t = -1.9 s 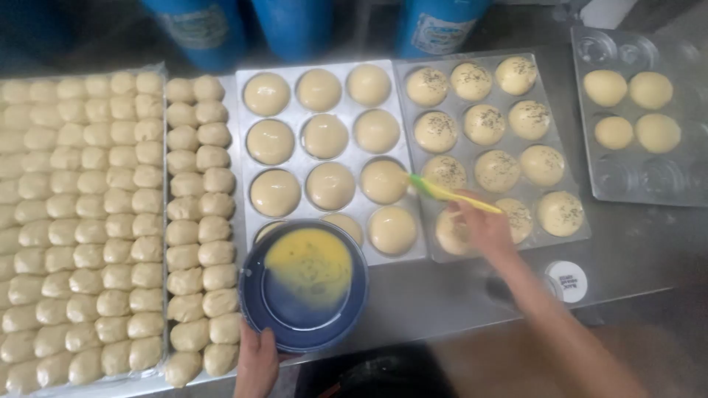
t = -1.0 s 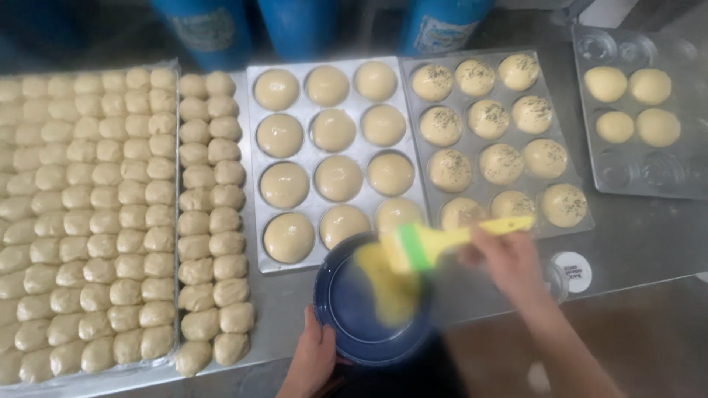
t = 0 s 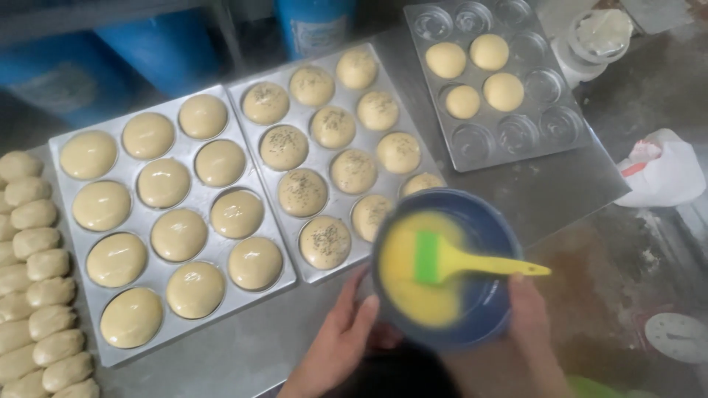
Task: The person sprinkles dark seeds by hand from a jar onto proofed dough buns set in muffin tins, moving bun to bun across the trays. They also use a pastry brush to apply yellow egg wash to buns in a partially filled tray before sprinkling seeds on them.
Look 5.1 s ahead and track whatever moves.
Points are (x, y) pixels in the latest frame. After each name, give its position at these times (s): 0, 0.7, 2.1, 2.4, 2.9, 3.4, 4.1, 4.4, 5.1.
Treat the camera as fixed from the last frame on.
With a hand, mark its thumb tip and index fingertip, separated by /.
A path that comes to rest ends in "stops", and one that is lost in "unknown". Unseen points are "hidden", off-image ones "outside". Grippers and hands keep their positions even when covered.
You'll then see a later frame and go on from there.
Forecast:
blue bowl of egg wash: (446, 269) (531, 224) (514, 206) stops
yellow and green pastry brush: (465, 262) (539, 227) (521, 213) stops
clear jar of dark seeds: (396, 292) (396, 292) (396, 292) (396, 292) (396, 286) (319, 324) (234, 383) (217, 374) (224, 390)
left hand: (374, 303)/(368, 271) (415, 293)/(425, 265) (387, 319)/(403, 310) (347, 308)/(342, 297) (403, 313)/(382, 258) (282, 309)/(301, 290) (222, 355)/(240, 335) (201, 350)/(222, 330) (194, 368)/(221, 350)
right hand: (515, 277)/(496, 271) (574, 250)/(561, 241) (561, 254)/(549, 260) (482, 261)/(488, 238) (409, 281)/(408, 265) (323, 301)/(321, 276) (256, 385)/(245, 384) (219, 382)/(211, 377) (251, 252)/(254, 245)

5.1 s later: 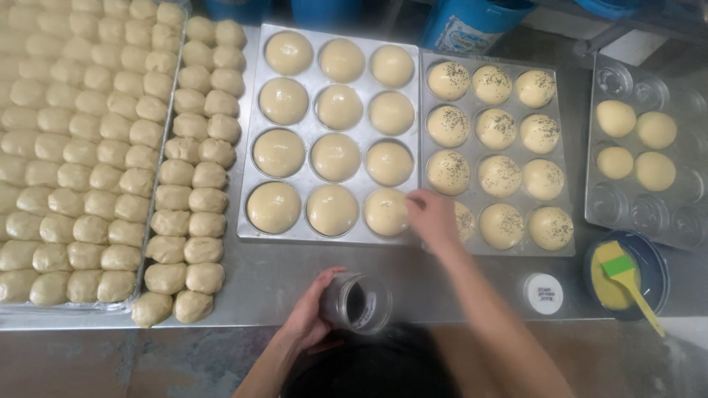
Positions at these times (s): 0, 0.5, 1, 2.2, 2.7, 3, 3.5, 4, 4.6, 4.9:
clear jar of dark seeds: (357, 303) (364, 305) (365, 308) (308, 304) (284, 297) (284, 294) (281, 293) (268, 292) (274, 281) (282, 280)
left hand: (327, 273)/(344, 270) (336, 272)/(351, 270) (337, 274)/(352, 272) (292, 275)/(310, 271) (274, 269)/(292, 265) (276, 266)/(295, 263) (273, 265)/(292, 261) (277, 265)/(298, 265) (284, 257)/(303, 258) (274, 257)/(293, 257)
right hand: (408, 201)/(408, 197) (406, 206)/(407, 201) (394, 202)/(394, 196) (339, 205)/(340, 197) (350, 201)/(353, 194) (353, 205)/(357, 199) (331, 218)/(329, 208) (298, 314)/(294, 307) (276, 296)/(269, 288) (339, 246)/(339, 239)

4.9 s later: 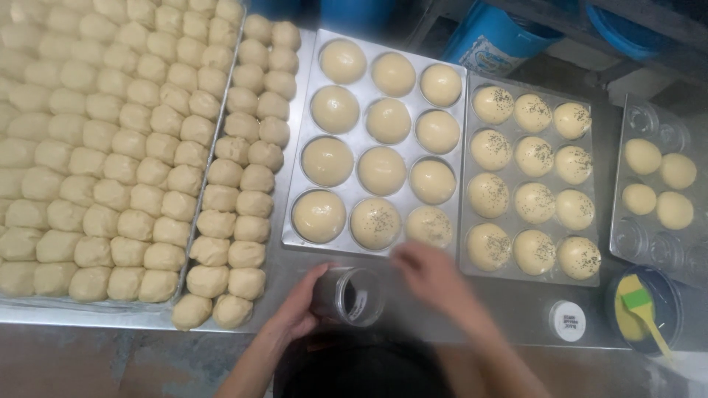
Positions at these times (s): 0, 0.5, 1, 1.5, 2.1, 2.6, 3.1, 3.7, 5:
clear jar of dark seeds: (350, 295) (351, 304) (343, 302) (329, 305) (327, 299) (317, 297) (321, 292) (328, 301) (325, 298)
left hand: (323, 266)/(338, 267) (325, 274)/(340, 274) (317, 274)/(333, 273) (300, 280)/(319, 277) (297, 274)/(316, 271) (303, 270)/(321, 267) (305, 267)/(325, 263) (298, 276)/(315, 273) (295, 277)/(314, 273)
right hand: (397, 262)/(395, 255) (385, 212)/(387, 206) (376, 236)/(380, 231) (340, 211)/(343, 205) (338, 211)/(339, 205) (335, 315)/(329, 310) (329, 311)/(321, 306) (326, 222)/(328, 214) (332, 209)/(336, 202)

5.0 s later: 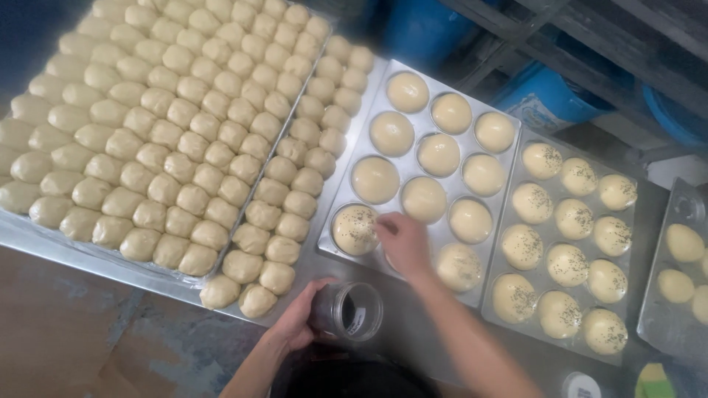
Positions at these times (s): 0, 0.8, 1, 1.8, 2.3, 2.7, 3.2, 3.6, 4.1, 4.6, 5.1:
clear jar of dark seeds: (347, 311) (346, 297) (346, 296) (354, 295) (348, 293) (350, 293) (359, 276) (355, 280) (356, 280) (359, 282) (362, 289)
left hand: (323, 283)/(341, 283) (322, 264)/(341, 266) (321, 264)/(341, 263) (331, 261)/(350, 263) (345, 259)/(362, 266) (345, 258)/(360, 263) (334, 245)/(355, 252) (329, 249)/(348, 254) (332, 247)/(352, 252) (336, 249)/(354, 253) (338, 255)/(356, 259)
right hand: (374, 226)/(379, 221) (394, 171)/(391, 164) (407, 172)/(412, 166) (401, 169)/(402, 162) (374, 303)/(367, 300) (370, 309)/(361, 304) (401, 191)/(402, 186) (386, 178)/(388, 172) (402, 167)/(405, 165) (382, 173)/(383, 167) (445, 198)/(444, 190)

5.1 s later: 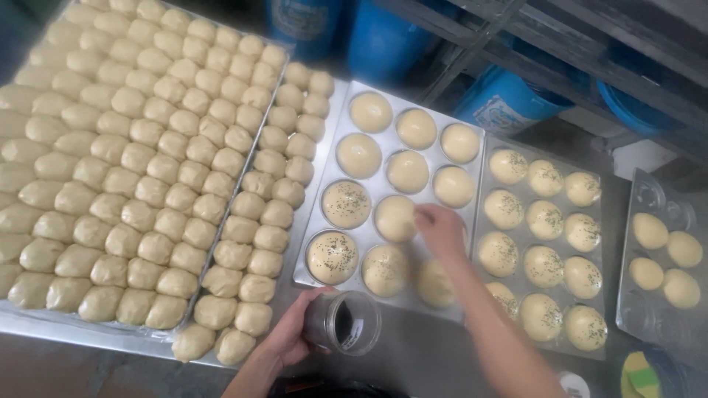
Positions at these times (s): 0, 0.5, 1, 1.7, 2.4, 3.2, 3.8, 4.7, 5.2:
clear jar of dark seeds: (343, 322) (343, 323) (349, 322) (349, 322) (355, 319) (351, 308) (354, 310) (355, 316) (359, 318)
left hand: (315, 289)/(334, 290) (317, 289)/(335, 291) (324, 289)/(345, 292) (341, 287)/(356, 291) (345, 285)/(362, 288) (325, 280)/(343, 286) (328, 279)/(345, 283) (330, 284)/(348, 292) (333, 286)/(351, 290)
right hand: (418, 217)/(417, 209) (416, 211)/(416, 204) (418, 219)/(418, 212) (366, 347)/(349, 338) (365, 345)/(353, 336) (405, 211)/(406, 205) (423, 221)/(424, 216) (417, 225)/(422, 223) (400, 215)/(401, 211)

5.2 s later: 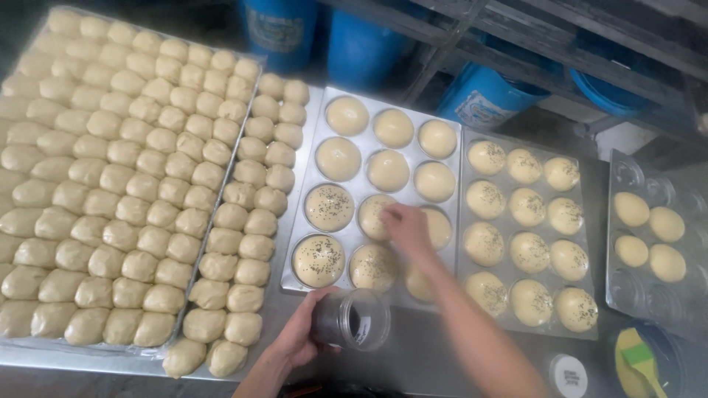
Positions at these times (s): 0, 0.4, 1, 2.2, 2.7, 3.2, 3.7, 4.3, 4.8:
clear jar of dark seeds: (351, 320) (356, 319) (385, 326) (369, 309) (367, 318) (373, 319) (386, 317) (386, 332) (381, 287)
left hand: (322, 290)/(341, 293) (330, 287)/(347, 291) (377, 289)/(393, 294) (343, 277)/(361, 279) (338, 287)/(360, 286) (346, 289)/(366, 288) (359, 283)/(380, 285) (376, 295)/(395, 298) (362, 258)/(384, 262)
right hand: (384, 214)/(385, 210) (404, 216)/(406, 217) (400, 348)/(381, 345) (449, 231)/(453, 224) (455, 219)/(463, 211) (465, 222)/(468, 212) (451, 232)/(451, 223) (392, 330)/(384, 333) (408, 293)/(404, 286)

